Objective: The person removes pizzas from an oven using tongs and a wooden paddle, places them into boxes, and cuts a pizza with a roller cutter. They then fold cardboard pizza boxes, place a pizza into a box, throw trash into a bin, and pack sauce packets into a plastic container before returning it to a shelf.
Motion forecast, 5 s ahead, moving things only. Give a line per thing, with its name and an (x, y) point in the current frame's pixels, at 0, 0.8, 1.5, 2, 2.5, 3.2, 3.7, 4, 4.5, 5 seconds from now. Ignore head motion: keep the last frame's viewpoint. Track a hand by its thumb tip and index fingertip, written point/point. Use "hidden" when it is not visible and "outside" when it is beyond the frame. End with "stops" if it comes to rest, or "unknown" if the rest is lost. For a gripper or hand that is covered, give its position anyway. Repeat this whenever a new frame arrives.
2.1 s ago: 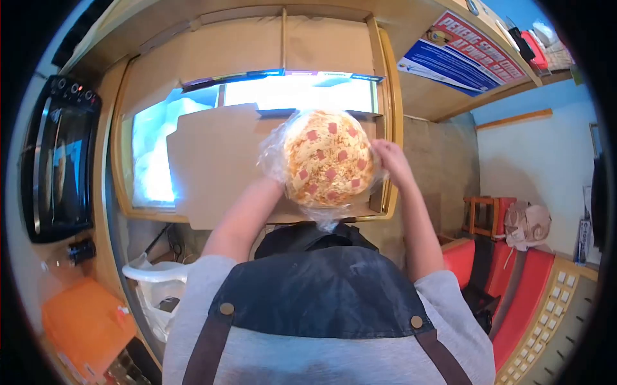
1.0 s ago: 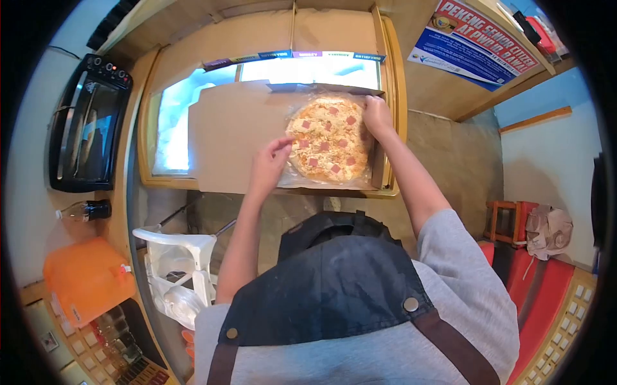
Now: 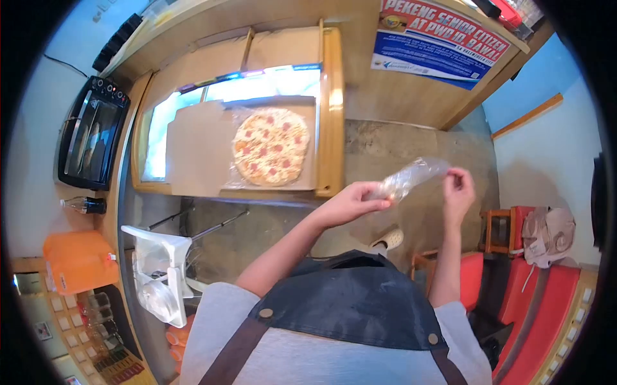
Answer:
clear plastic wrap piece: (410, 177) (543, 140) (547, 82) (502, 26) outside outside hidden hidden hidden hidden
white plastic tub with yellow label: hidden hidden hidden hidden hidden (251, 71) (251, 71) (251, 71) (251, 71) (251, 51)
left hand: (384, 202)/(387, 195) (534, 142)/(532, 141) (548, 85)/(547, 79) (504, 27)/(500, 24) outside outside outside outside (253, 15)/(253, 21) (246, 65)/(249, 69)
right hand: (446, 177)/(446, 174) (543, 139)/(544, 139) (546, 84)/(546, 85) (503, 26)/(499, 25) outside outside outside outside outside (244, 7)/(246, 9)

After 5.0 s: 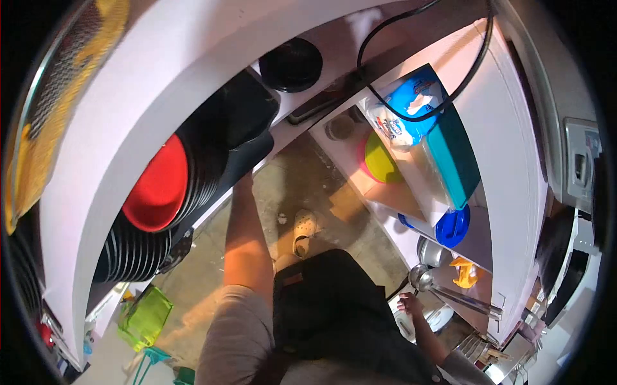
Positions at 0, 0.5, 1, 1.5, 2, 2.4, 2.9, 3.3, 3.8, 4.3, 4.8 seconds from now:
white plastic tub with yellow label: (246, 192) (267, 240) (296, 299) outside outside outside outside outside outside outside outside
round blue tub lid: hidden hidden (256, 307) outside hidden hidden hidden hidden hidden hidden hidden
small bunch of white sauce packets: hidden hidden hidden hidden outside outside outside outside outside (213, 376) hidden
left hand: (234, 156)/(233, 158) (220, 169)/(216, 169) (235, 322)/(238, 309) outside unknown
right hand: (402, 297)/(398, 295) (385, 299)/(384, 294) (390, 336)/(391, 322) outside outside outside unknown

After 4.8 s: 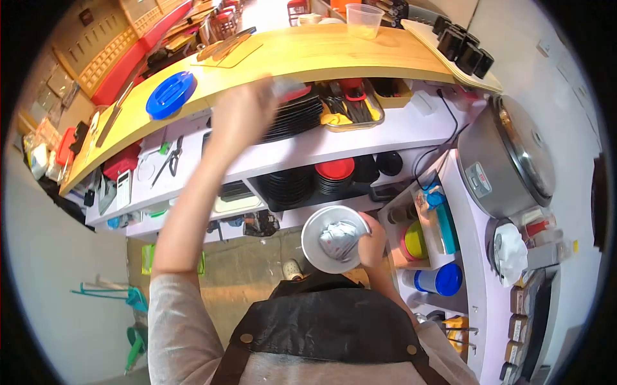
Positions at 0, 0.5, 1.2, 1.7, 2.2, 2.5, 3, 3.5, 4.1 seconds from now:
white plastic tub with yellow label: (335, 240) (353, 239) (348, 231) (372, 253) (398, 276) (373, 246) (333, 222) (333, 212) (333, 196)
round blue tub lid: (171, 94) (171, 94) (172, 82) (357, 247) (378, 242) (316, 230) (325, 224) (316, 210) (333, 192)
small bunch of white sauce packets: (286, 88) (266, 64) stops
left hand: (280, 102)/(269, 97) (270, 47)/(264, 36) (173, 81)/(178, 72) (356, 278)/(358, 244) (366, 250)/(372, 211) (293, 243)/(299, 241) (313, 234)/(311, 232) (310, 217)/(306, 211) (278, 319)/(277, 319)
right hand: (367, 235)/(362, 215) (385, 250)/(386, 227) (356, 189)/(325, 184) (325, 215)/(307, 213) (338, 222)/(322, 222) (362, 253)/(353, 255) (375, 283)/(372, 284) (354, 291)/(351, 290) (378, 298)/(368, 288)

